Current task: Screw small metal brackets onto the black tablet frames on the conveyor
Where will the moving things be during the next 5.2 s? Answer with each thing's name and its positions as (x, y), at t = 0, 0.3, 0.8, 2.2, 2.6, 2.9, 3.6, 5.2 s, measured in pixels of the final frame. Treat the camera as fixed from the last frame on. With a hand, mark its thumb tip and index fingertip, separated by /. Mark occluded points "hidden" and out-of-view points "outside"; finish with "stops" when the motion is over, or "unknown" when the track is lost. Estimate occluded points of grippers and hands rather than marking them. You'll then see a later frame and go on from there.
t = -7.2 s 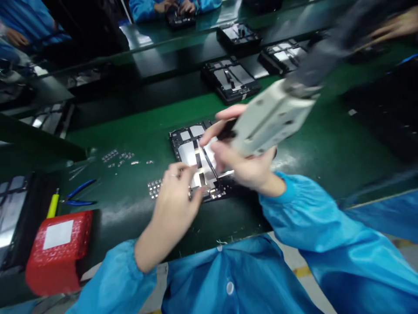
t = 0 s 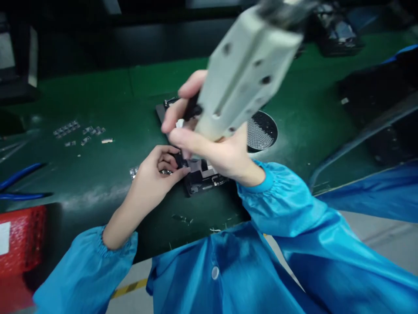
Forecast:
white electric screwdriver: (243, 77) (356, 41) (335, 60) (321, 70) (319, 67) (236, 132) (176, 171) (202, 138)
left hand: (190, 168)/(177, 156) (190, 169)/(176, 155) (186, 170)/(173, 156) (188, 170)/(177, 156) (189, 163)/(179, 156) (187, 163)/(182, 156) (191, 168)/(185, 162) (183, 167)/(185, 174)
right hand: (176, 128)/(176, 95) (276, 73)/(296, 56) (265, 87)/(271, 73) (263, 94)/(268, 80) (256, 93)/(271, 67) (189, 142)/(216, 86) (160, 171)/(146, 141) (159, 179)/(141, 143)

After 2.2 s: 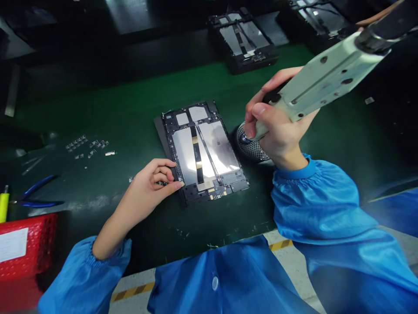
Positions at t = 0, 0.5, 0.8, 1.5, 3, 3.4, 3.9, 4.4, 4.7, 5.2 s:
white electric screwdriver: (320, 80) (311, 81) (210, 160) (151, 197) (166, 173) (344, 92) (369, 105) (406, 72) (394, 76) (326, 112)
black tablet frame: (203, 153) (203, 153) (203, 153) (203, 153) (203, 153) (204, 151) (153, 116) (85, 81) stops
black tablet frame: (243, 39) (243, 39) (243, 39) (243, 39) (243, 39) (243, 39) (243, 39) (243, 39) (188, 57) (206, 152)
left hand: (184, 182)/(175, 167) (184, 175)/(176, 167) (184, 174)/(179, 167) (189, 179)/(182, 173) (180, 179)/(181, 185) (195, 201)/(187, 177) (112, 125)/(119, 123) (158, 88)/(143, 57) (173, 85)/(160, 71) (193, 204)/(194, 182)
right hand: (254, 108)/(264, 89) (243, 109)/(262, 79) (158, 173)/(195, 109) (141, 194)/(125, 166) (142, 200)/(107, 179) (253, 125)/(283, 84) (310, 95)/(337, 74) (303, 98)/(336, 64) (291, 104)/(312, 81) unknown

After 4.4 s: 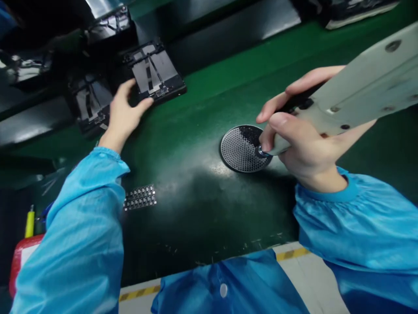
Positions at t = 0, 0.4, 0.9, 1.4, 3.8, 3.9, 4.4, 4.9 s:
white electric screwdriver: (362, 92) (353, 94) (249, 156) (120, 233) hidden (111, 209) (112, 209) (120, 205)
black tablet frame: (155, 74) (158, 80) (193, 166) stops
strip of small metal brackets: (140, 198) (140, 198) (140, 198) (152, 190) (156, 192) stops
left hand: (147, 105)/(129, 80) (157, 103)/(145, 91) (183, 218)/(182, 197) (160, 200)/(151, 185) (175, 197)/(168, 181) (176, 197)/(168, 183) (176, 198)/(163, 185) (177, 197)/(165, 179)
right hand: (265, 118)/(286, 85) (254, 124)/(269, 100) unknown

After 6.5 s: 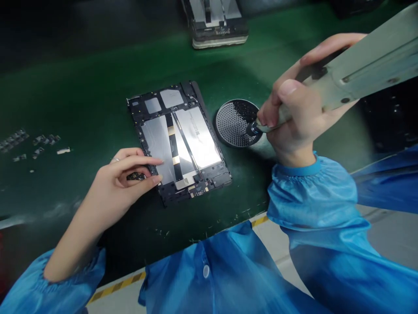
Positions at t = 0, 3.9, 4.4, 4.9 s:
white electric screwdriver: (362, 70) hidden (310, 83) (393, 33)
black tablet frame: (179, 144) (162, 154) (12, 54) outside
black tablet frame: (216, 21) (216, 21) (216, 21) outside
left hand: (161, 177)/(163, 165) (136, 181)/(125, 152) outside (122, 75)/(100, 47)

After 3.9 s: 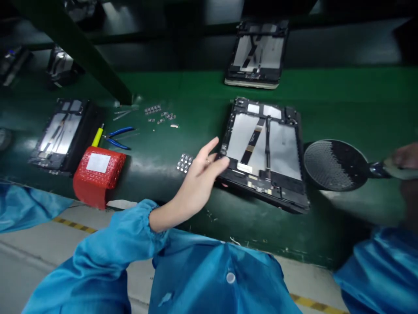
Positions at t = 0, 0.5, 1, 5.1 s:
black tablet frame: (265, 153) (181, 56) (185, 50) hidden
black tablet frame: (257, 57) (257, 57) (265, 47) (238, 154)
left hand: (227, 163)/(216, 139) (167, 33)/(154, 43) (238, 83)/(231, 60) (234, 177)/(236, 164)

